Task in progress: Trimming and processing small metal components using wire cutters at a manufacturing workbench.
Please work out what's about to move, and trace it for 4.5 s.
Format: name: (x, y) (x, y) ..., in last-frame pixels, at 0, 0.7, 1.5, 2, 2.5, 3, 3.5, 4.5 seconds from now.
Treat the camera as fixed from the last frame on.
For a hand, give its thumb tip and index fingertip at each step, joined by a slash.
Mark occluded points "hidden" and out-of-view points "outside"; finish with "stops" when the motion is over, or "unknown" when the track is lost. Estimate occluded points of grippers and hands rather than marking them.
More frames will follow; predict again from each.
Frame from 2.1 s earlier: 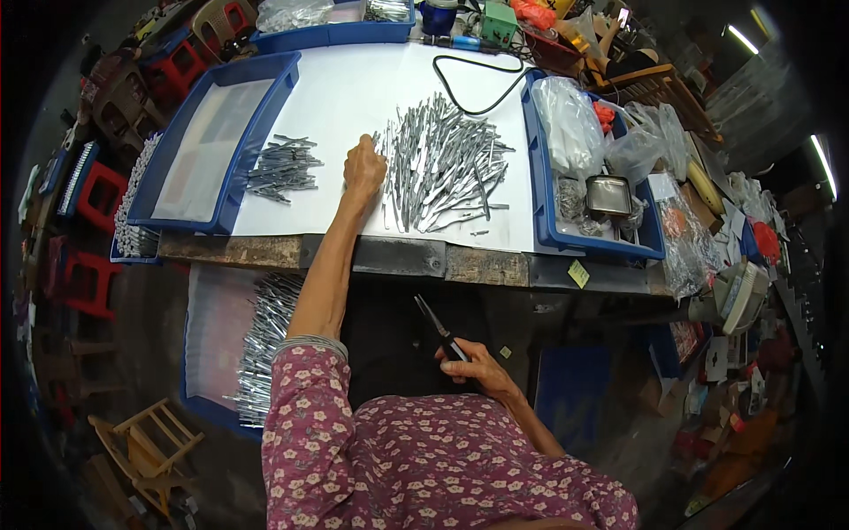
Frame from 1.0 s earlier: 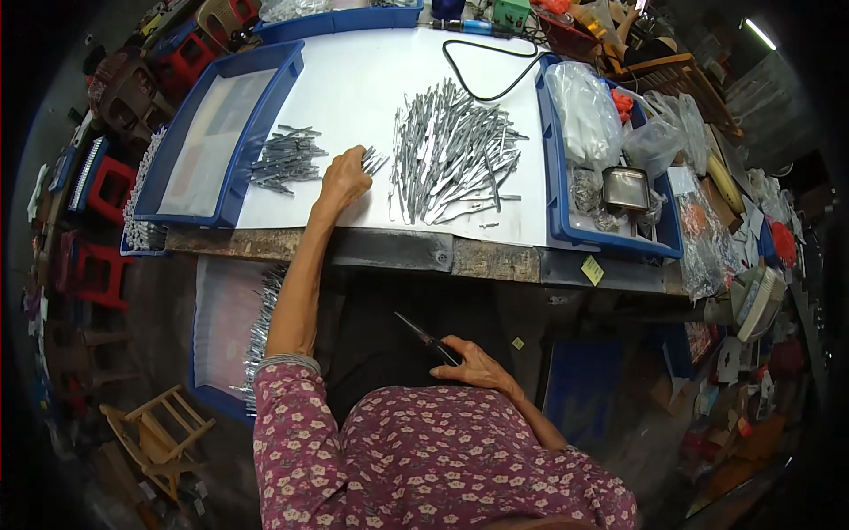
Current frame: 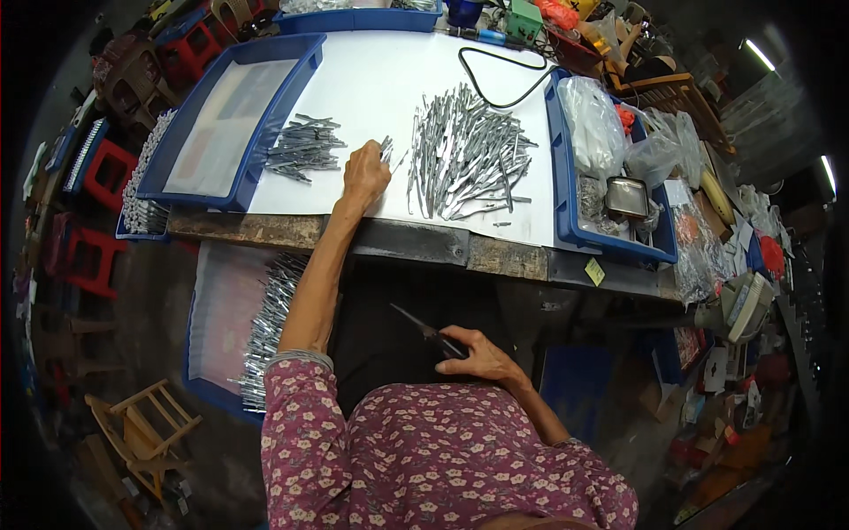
black wire cutters: (434, 337) (462, 246) (469, 264) (473, 282) (449, 297) (456, 303) (479, 251) (473, 264)
bunch of thin metal strips: (386, 152) (395, 209) (417, 230) (444, 244) (377, 139) (396, 149) (396, 185) (426, 219)
left hand: (381, 158)/(377, 157) (414, 192)/(417, 191) (432, 212)/(434, 213) (435, 232)/(441, 222) (391, 144)/(384, 148) (391, 162)/(387, 158) (421, 182)/(419, 185) (440, 216)/(435, 213)
right hand: (439, 370)/(440, 345) (450, 276)/(470, 243) (462, 289)/(480, 263) (476, 317)/(465, 305) (451, 329)/(446, 319) (453, 335)/(456, 324) (459, 286)/(477, 259) (459, 305)/(468, 284)

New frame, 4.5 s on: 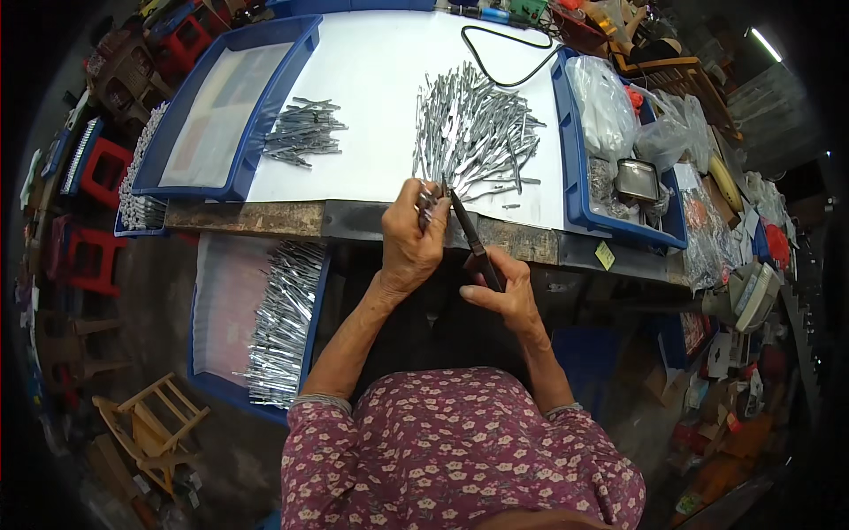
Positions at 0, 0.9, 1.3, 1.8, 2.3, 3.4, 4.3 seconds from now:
black wire cutters: (478, 249) (485, 285) (446, 323) (439, 325) (443, 332) (437, 335) (440, 339)
bunch of thin metal strips: (427, 204) (340, 111) (313, 108) (323, 111) hidden hidden hidden
left hand: (442, 201)/(436, 197) (361, 113)/(364, 114) (307, 108)/(315, 100) (322, 120)/(324, 102) (436, 98)/(436, 87) (418, 137)/(419, 131) (398, 161)/(394, 146)
right hand: (465, 293)/(473, 269) (494, 316)/(474, 306) (452, 356)/(445, 344) (449, 358)/(443, 348) (450, 362)/(444, 355) (445, 365)/(444, 351) (456, 367)/(446, 350)

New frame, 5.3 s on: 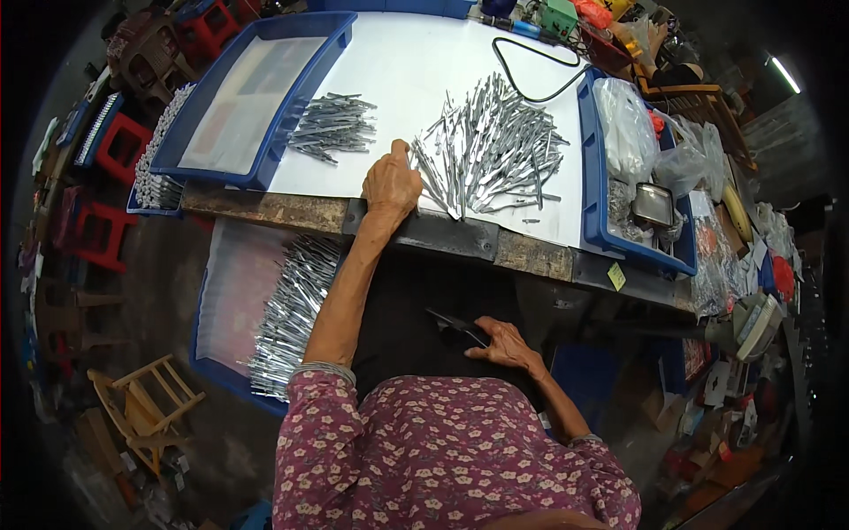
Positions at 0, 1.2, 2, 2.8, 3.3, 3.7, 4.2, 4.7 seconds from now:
black wire cutters: (464, 329) (483, 256) (484, 277) (454, 307) (457, 303) (483, 273) (483, 262) (483, 277)
bunch of thin metal strips: (410, 154) (440, 236) (457, 230) (408, 159) (408, 166) (420, 195) (438, 230) (439, 229)
left hand: (412, 171)/(400, 155) (435, 200)/(443, 199) (452, 226)/(452, 225) (409, 172)/(409, 153) (401, 175)/(402, 171) (438, 196)/(437, 193) (441, 211)/(450, 206) (458, 224)/(456, 219)
right hand: (470, 353)/(478, 329) (478, 275)/(500, 250) (482, 320)/(478, 308) (454, 340)/(453, 332) (453, 339)/(456, 323) (466, 313)/(479, 286) (478, 283)/(501, 256) (471, 312)/(484, 289)

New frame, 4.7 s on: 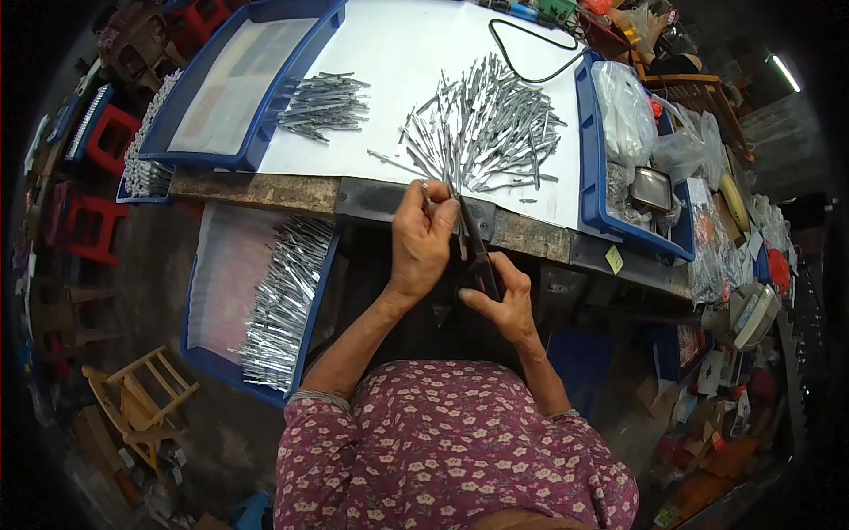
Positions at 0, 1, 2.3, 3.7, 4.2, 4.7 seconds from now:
black wire cutters: (480, 257) (467, 287) (456, 290) (488, 231) (486, 240) (503, 277)
bunch of thin metal strips: (435, 207) (379, 138) (389, 124) (423, 189) (429, 196) (482, 245)
left hand: (454, 201)/(452, 197) (387, 148)/(373, 145) (389, 139)/(379, 131) (441, 171)/(444, 170) (451, 187)/(449, 185) (470, 232)/(483, 216)
right hand: (468, 293)/(481, 270) (477, 317)/(458, 310) (459, 323)/(450, 315) (476, 260)/(501, 228) (475, 264)/(497, 237) (509, 315)/(492, 304)

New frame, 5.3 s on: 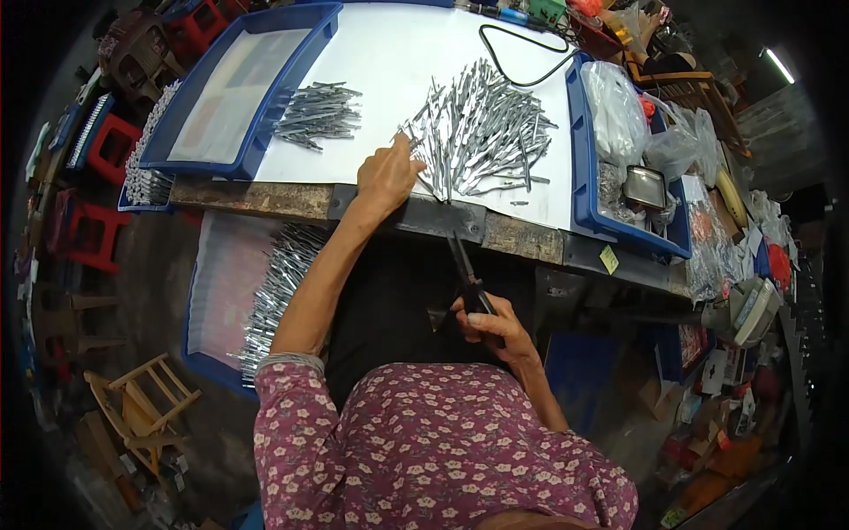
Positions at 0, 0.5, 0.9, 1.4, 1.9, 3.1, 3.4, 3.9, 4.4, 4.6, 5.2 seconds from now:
black wire cutters: (471, 288) (466, 285) (484, 247) (482, 244) (478, 258) (449, 309) (449, 317) (445, 317) (446, 316) (446, 316) (463, 302)
bunch of thin metal strips: (410, 148) (396, 137) (417, 163) (426, 203) (431, 204) (329, 55) (346, 81) hidden hidden hidden hidden
bunch of thin metal strips: hidden hidden hidden hidden hidden hidden hidden hidden hidden (425, 106) (414, 146)
left hand: (420, 161)/(402, 157) (392, 152)/(384, 139) (430, 168)/(434, 166) (436, 193)/(446, 186) (450, 207)/(445, 204) (337, 60)/(341, 59) (344, 78)/(351, 76) (387, 100)/(393, 89) (421, 115)/(422, 106) (412, 103)/(418, 94) (397, 159)/(408, 133)
right hand: (476, 317)/(460, 309) (465, 318)/(457, 307) (463, 285)/(480, 258) (476, 267)/(498, 239) (465, 293)/(475, 272) (454, 337)/(447, 330) (451, 345)/(450, 337) (446, 345)/(448, 335) (447, 347)/(450, 336) (447, 346)/(450, 337) (471, 337)/(453, 320)

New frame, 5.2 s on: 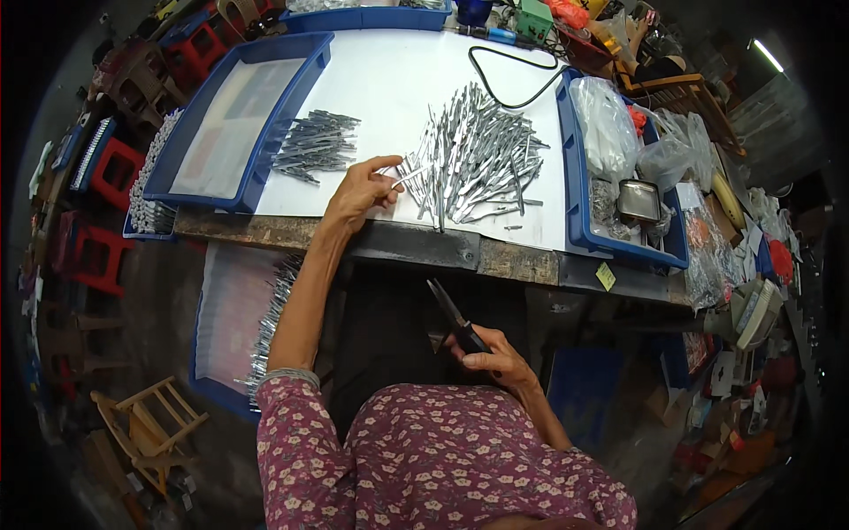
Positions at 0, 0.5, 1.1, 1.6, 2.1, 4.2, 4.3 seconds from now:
black wire cutters: (460, 327) (477, 291) (477, 277) (475, 279) (478, 299) (475, 292) (475, 293)
bunch of thin metal strips: (407, 176) (431, 225) (435, 242) (438, 265) (451, 248) (406, 178) (405, 177)
left hand: (391, 190)/(402, 163) (416, 200)/(433, 196) (433, 228)/(441, 219) (429, 236)/(440, 233) (446, 248)/(444, 244) (415, 174)/(411, 171) (413, 173)/(410, 170)
right hand: (469, 362)/(452, 345) (471, 336)/(466, 311) (465, 306)/(486, 277) (471, 302)/(491, 277) (471, 338)/(469, 322) (467, 329)/(466, 313) (466, 329)/(466, 312)

